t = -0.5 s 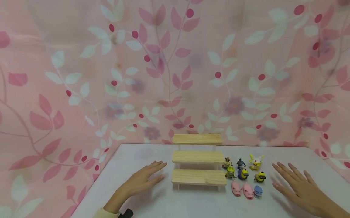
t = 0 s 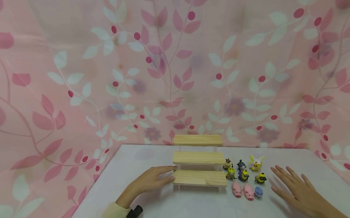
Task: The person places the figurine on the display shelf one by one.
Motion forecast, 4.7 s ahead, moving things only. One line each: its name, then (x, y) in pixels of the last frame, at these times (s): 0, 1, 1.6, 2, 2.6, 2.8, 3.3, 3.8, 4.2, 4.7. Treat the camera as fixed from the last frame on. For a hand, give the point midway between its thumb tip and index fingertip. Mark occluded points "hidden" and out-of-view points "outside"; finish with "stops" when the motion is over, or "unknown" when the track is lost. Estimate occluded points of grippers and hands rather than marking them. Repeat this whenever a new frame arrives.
small blue figurine: (259, 193) (259, 193) (259, 193) (259, 193) (259, 193) (259, 191) (261, 192) (262, 190) (253, 186) (237, 181)
right hand: (272, 178) (270, 180) (266, 186) (261, 191) (258, 195) (258, 196) (260, 196) (261, 194) (253, 189) (236, 184)

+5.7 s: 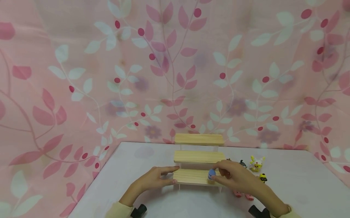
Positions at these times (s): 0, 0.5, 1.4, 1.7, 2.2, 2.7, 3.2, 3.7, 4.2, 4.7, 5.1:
small blue figurine: (212, 174) (200, 171) (185, 173) stops
right hand: (211, 176) (199, 173) (183, 175) (182, 174) (184, 174) (193, 177) (207, 178) (223, 179) (231, 184) (241, 187) (244, 191)

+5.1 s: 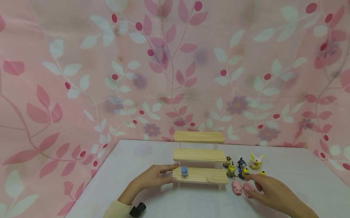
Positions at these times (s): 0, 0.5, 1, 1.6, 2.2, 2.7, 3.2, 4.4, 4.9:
pink pig figurine: (249, 190) (249, 190) (249, 190) (251, 189) (250, 186) (240, 181) (230, 176) (206, 171) (202, 172)
right hand: (244, 189) (247, 191) (248, 194) (249, 193) (247, 190) (239, 185) (228, 180) (203, 175) (199, 176)

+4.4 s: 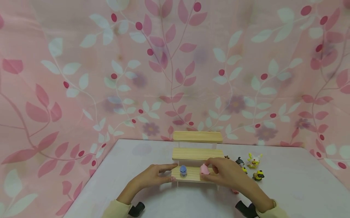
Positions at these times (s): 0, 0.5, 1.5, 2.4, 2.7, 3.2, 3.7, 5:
right hand: (201, 174) (197, 175) (203, 173) (220, 181) (225, 183) (231, 184) (234, 188) (236, 191)

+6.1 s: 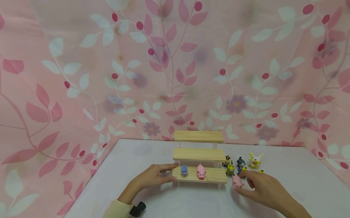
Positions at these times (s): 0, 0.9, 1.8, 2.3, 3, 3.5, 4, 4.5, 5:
pink pig figurine: (237, 182) (226, 174) (217, 173) stops
right hand: (236, 186) (224, 178) (216, 177) (218, 178) (228, 177) (230, 174) stops

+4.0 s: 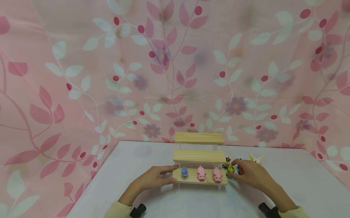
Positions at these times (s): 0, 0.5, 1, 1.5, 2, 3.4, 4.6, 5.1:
yellow-green figurine: (231, 170) (231, 170) (230, 170) (232, 170) (234, 169) (211, 158) (187, 149) (183, 151)
right hand: (230, 172) (230, 173) (231, 174) (232, 174) (234, 172) (211, 163) (187, 152) (182, 154)

